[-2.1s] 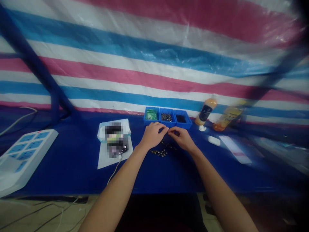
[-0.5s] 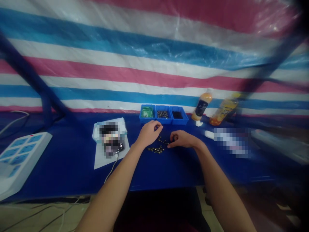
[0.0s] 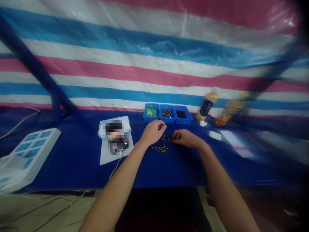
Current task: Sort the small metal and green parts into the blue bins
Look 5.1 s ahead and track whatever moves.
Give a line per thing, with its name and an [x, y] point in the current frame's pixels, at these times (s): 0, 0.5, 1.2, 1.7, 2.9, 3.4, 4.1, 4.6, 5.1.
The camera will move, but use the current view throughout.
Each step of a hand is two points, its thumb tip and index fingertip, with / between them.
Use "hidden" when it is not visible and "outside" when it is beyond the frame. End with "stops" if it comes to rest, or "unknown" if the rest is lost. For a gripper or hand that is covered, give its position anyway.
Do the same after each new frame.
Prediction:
small dark metal part: [172, 140] [174, 136] [175, 131] [173, 126] hidden hidden hidden hidden hidden
small dark metal part: hidden hidden hidden hidden hidden [168, 144] [173, 134] [171, 129] [170, 127]
left hand: [166, 127]/[166, 127] [166, 127]/[166, 127] [167, 128]/[167, 129] [172, 132]/[169, 130] [168, 126]/[167, 128] [166, 127]/[166, 128] [167, 129]/[167, 129] [167, 129]/[167, 129] [170, 131]/[170, 128]
right hand: [174, 143]/[173, 141] [174, 136]/[173, 137] [177, 131]/[174, 132] [173, 126]/[174, 128] [174, 120]/[173, 116] [169, 145]/[168, 141] [175, 135]/[172, 136] [175, 130]/[170, 131] [171, 128]/[171, 127]

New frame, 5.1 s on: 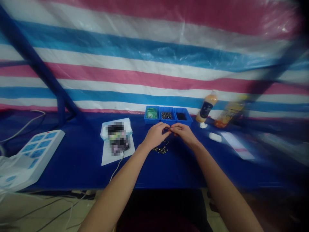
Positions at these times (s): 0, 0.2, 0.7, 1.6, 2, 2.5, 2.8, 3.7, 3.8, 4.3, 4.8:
small dark metal part: hidden hidden hidden [163, 138] [168, 131] [168, 132] [168, 132] [170, 129] [170, 128] hidden hidden
left hand: [170, 132]/[171, 129] [171, 131]/[170, 130] [169, 127]/[169, 130] [156, 126]/[159, 127] [164, 134]/[168, 131] [167, 133]/[168, 131] [167, 134]/[168, 133] [171, 131]/[169, 129] [172, 132]/[170, 127] [162, 124]/[161, 124] [160, 125]/[160, 125]
right hand: [171, 129]/[171, 129] [171, 129]/[171, 129] [172, 129]/[174, 135] [166, 139]/[163, 138] [169, 132]/[169, 132] [168, 132]/[169, 132] [167, 133]/[170, 134] [170, 129]/[171, 131] [170, 128]/[171, 131] [175, 123]/[175, 120] [164, 142]/[163, 140]

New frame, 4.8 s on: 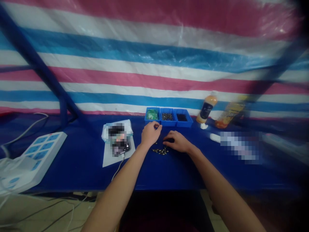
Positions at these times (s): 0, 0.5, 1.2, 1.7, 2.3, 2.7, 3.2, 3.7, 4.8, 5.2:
small dark metal part: [163, 142] [167, 131] [170, 128] [170, 128] [170, 128] [170, 128] [171, 128] [172, 128] hidden hidden
small dark metal part: hidden hidden hidden hidden hidden hidden hidden hidden [169, 145] [171, 137]
left hand: [161, 126]/[160, 126] [164, 127]/[165, 126] [169, 129]/[170, 128] [168, 129]/[169, 130] [169, 130]/[169, 131] [168, 129]/[168, 129] [169, 131]/[170, 129] [169, 130]/[171, 128] [163, 127]/[163, 128] [163, 127]/[164, 129]
right hand: [164, 143]/[163, 141] [168, 132]/[168, 131] [171, 129]/[171, 129] [171, 129]/[171, 128] [171, 129]/[172, 128] [170, 128]/[169, 131] [171, 127]/[170, 129] [174, 125]/[173, 129] [170, 147]/[168, 143] [172, 139]/[171, 138]

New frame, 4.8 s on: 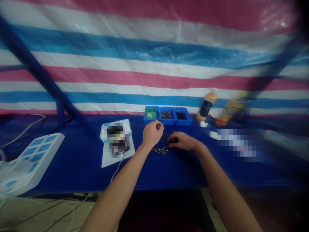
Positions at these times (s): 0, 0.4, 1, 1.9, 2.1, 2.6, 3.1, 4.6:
pile of small metal parts: [161, 150] [161, 150] [161, 150] [161, 150] [161, 150] [158, 149] [162, 141] [166, 140]
small dark metal part: [168, 144] [170, 136] [170, 128] hidden hidden hidden hidden hidden
left hand: [162, 126]/[162, 127] [163, 126]/[163, 128] [170, 130]/[171, 128] [164, 123]/[163, 128] [163, 123]/[162, 127] [160, 121]/[160, 126] [160, 122]/[160, 125] [167, 125]/[168, 129]
right hand: [170, 146]/[168, 142] [172, 138]/[170, 137] [171, 128]/[172, 128] [174, 125]/[173, 123] [164, 145]/[164, 140] [153, 156]/[151, 147] [159, 141]/[159, 139] [170, 126]/[167, 125]

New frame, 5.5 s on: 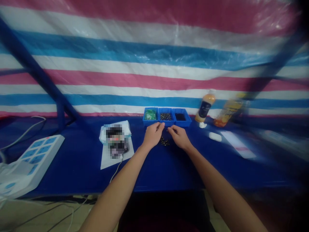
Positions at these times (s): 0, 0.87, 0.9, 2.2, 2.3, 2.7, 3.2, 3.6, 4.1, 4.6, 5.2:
left hand: [164, 124]/[164, 130] [160, 124]/[160, 127] [160, 124]/[160, 127] [161, 126]/[162, 128] [162, 127]/[163, 128] [167, 129]/[167, 128] [170, 130]/[169, 131] [160, 122]/[160, 123] [161, 126]/[161, 127] stops
right hand: [169, 129]/[170, 134] [159, 139]/[161, 136] [159, 139]/[160, 137] [169, 130]/[168, 130] [169, 128]/[169, 129] [169, 125]/[170, 129] [169, 126]/[170, 133] [171, 127]/[171, 123] [176, 140]/[167, 139] [174, 141]/[169, 140] [173, 137]/[170, 137]

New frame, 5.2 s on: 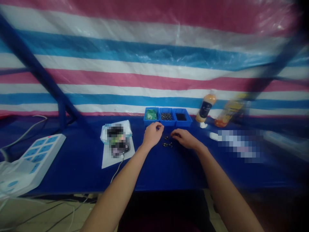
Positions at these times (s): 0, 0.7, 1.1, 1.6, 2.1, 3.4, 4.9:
left hand: [163, 127]/[164, 128] [170, 130]/[170, 134] [172, 129]/[170, 134] [166, 125]/[166, 130] [161, 131]/[163, 130] [165, 135]/[167, 136] [167, 129]/[165, 131]
right hand: [174, 137]/[170, 137] [171, 131]/[169, 129] [172, 130]/[171, 130] [172, 126]/[173, 120] [167, 137]/[165, 137] [173, 125]/[175, 131] [168, 131]/[166, 129]

